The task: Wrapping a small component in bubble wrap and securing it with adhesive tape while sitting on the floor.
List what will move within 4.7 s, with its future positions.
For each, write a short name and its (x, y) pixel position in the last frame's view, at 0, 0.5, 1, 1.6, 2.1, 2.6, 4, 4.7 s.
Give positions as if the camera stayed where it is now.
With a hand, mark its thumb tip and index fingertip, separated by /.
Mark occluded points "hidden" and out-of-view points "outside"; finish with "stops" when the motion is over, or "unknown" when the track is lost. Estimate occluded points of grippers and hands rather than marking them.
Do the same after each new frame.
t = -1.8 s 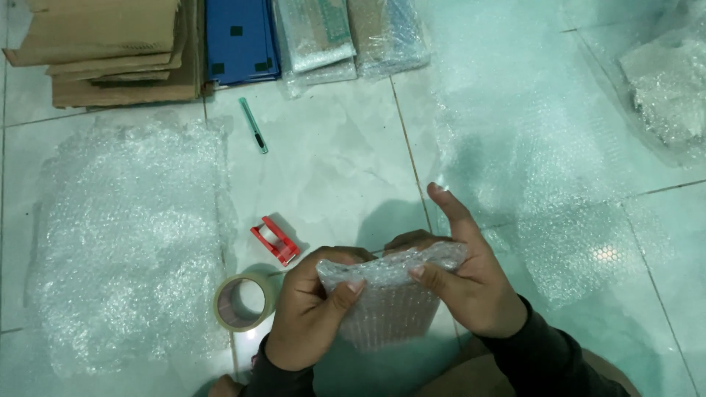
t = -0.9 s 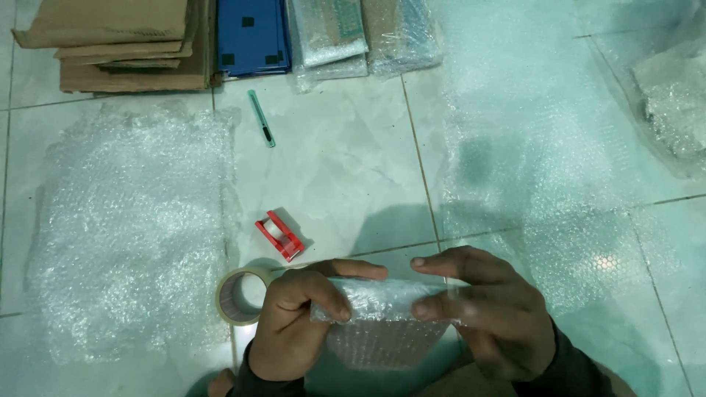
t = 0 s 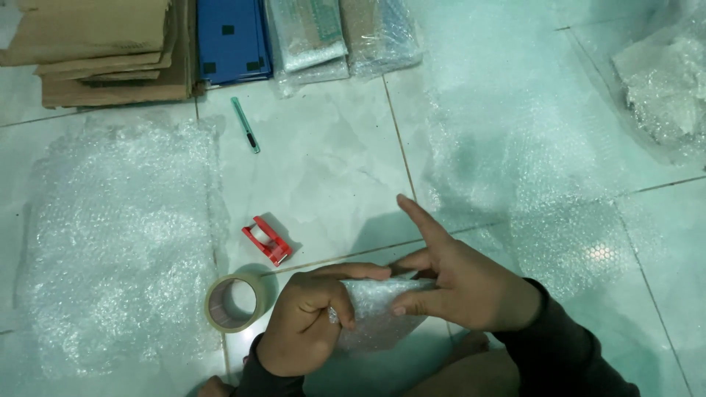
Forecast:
bubble-wrapped flat brown package: (377, 312) (397, 308) (395, 302) (395, 317) (398, 317) (386, 323) (366, 293) (366, 291)
left hand: (333, 324)/(341, 331) (345, 321)/(352, 328) (376, 309)/(388, 266) (370, 319)/(390, 300) (380, 329)/(398, 292) (369, 324)/(398, 311) (349, 296)/(368, 271) (352, 294)/(368, 270)
right hand: (403, 313)/(406, 198) (405, 312)/(413, 194) (409, 321)/(415, 192) (423, 314)/(403, 204) (404, 330)/(375, 218) (411, 305)/(375, 206) (386, 293)/(394, 249) (384, 296)/(395, 250)

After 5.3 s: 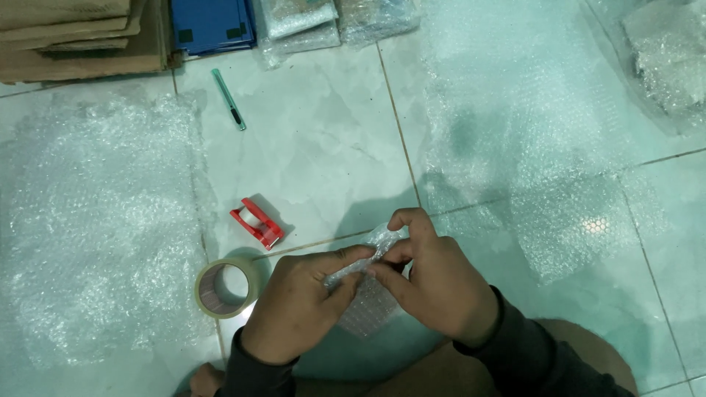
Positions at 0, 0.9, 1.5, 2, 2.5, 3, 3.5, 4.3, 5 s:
bubble-wrapped flat brown package: (367, 283) (373, 282) (387, 264) (394, 281) (389, 277) stops
red tape dispenser: (256, 223) (256, 223) (256, 223) (306, 232) (323, 228) (347, 204) (339, 209) (327, 210) (322, 208)
left hand: (350, 282)/(368, 258) (353, 289)/(367, 234) (296, 242)/(222, 198) (315, 265)/(281, 200) (342, 254)/(303, 206) (339, 254)/(316, 180) (356, 250)/(321, 180) (348, 246)/(296, 173) (341, 242)/(286, 171)
right hand: (376, 274)/(392, 230) (367, 273)/(372, 260) (400, 186)/(406, 183) (372, 225)/(378, 202) (320, 291)/(337, 239) (361, 237)/(365, 224) (357, 246)/(349, 233) (352, 250)/(351, 263) (352, 255)/(357, 267)

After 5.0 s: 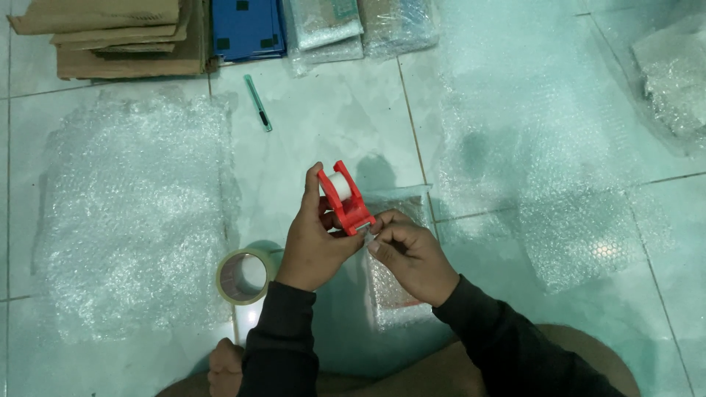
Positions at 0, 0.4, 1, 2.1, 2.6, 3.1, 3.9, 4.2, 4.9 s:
bubble-wrapped flat brown package: (397, 265) (397, 265) (397, 265) (394, 249) stops
red tape dispenser: (345, 200) (346, 200) (324, 193) (273, 248) stops
left hand: (360, 232)/(313, 167) (358, 224)/(318, 169) (349, 218)/(285, 171) (311, 214)/(335, 180) (348, 227)/(357, 216) (360, 249)/(375, 209) (360, 254)/(379, 206) (360, 252)/(377, 204) (365, 254)/(381, 207)
right hand: (369, 246)/(373, 259) (363, 236)/(373, 252) (391, 226)/(402, 226) (411, 237)/(435, 147) (427, 201)/(456, 144) (389, 254)/(383, 226) (386, 253)/(403, 213) (389, 254)/(403, 214) (383, 248)/(402, 212)

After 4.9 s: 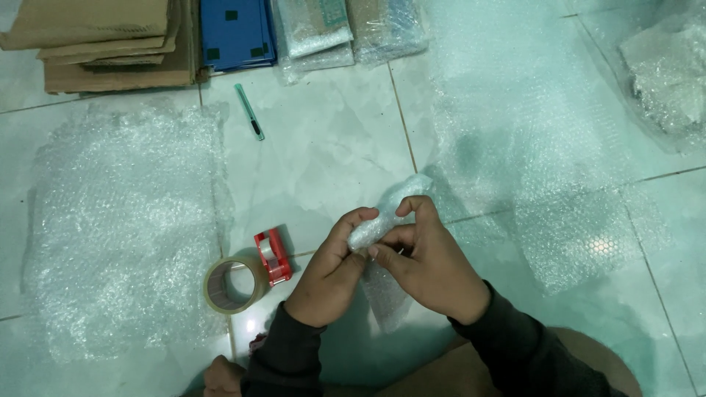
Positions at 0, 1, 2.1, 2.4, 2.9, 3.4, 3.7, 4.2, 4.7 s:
bubble-wrapped flat brown package: (389, 251) (388, 253) (343, 261) (315, 269) (381, 295) (389, 340) (384, 330) (383, 326) (390, 323)
left hand: (360, 261)/(375, 213) (352, 228)/(377, 218) (257, 281)/(237, 251) (255, 342)/(215, 281) (337, 358)/(290, 310) (353, 326)/(358, 306) (353, 305)/(362, 303) (366, 305)/(371, 306) (374, 323)/(379, 314)
right hand: (377, 253)/(395, 217) (370, 257)/(398, 220) (449, 235)/(491, 221) (427, 292)/(404, 272) (430, 298)/(414, 262) (406, 294)/(399, 306) (402, 287)/(386, 299) (411, 282)/(393, 276) (410, 282)/(398, 288)

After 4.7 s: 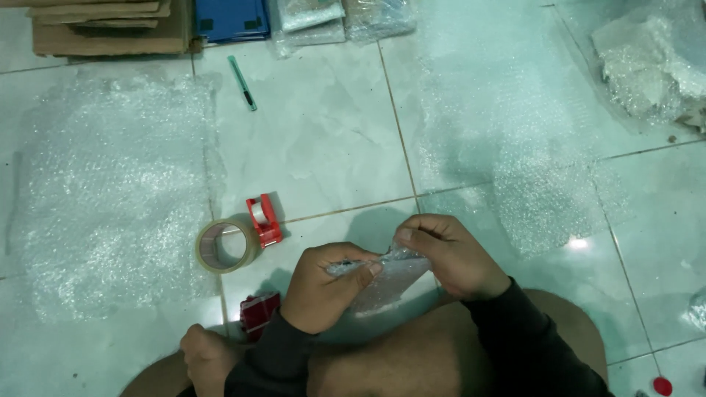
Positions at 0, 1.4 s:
bubble-wrapped flat brown package: (386, 279) (369, 269)
left hand: (374, 270)/(378, 264) (363, 246)/(349, 217)
right hand: (406, 237)/(395, 243) (397, 215)/(387, 223)

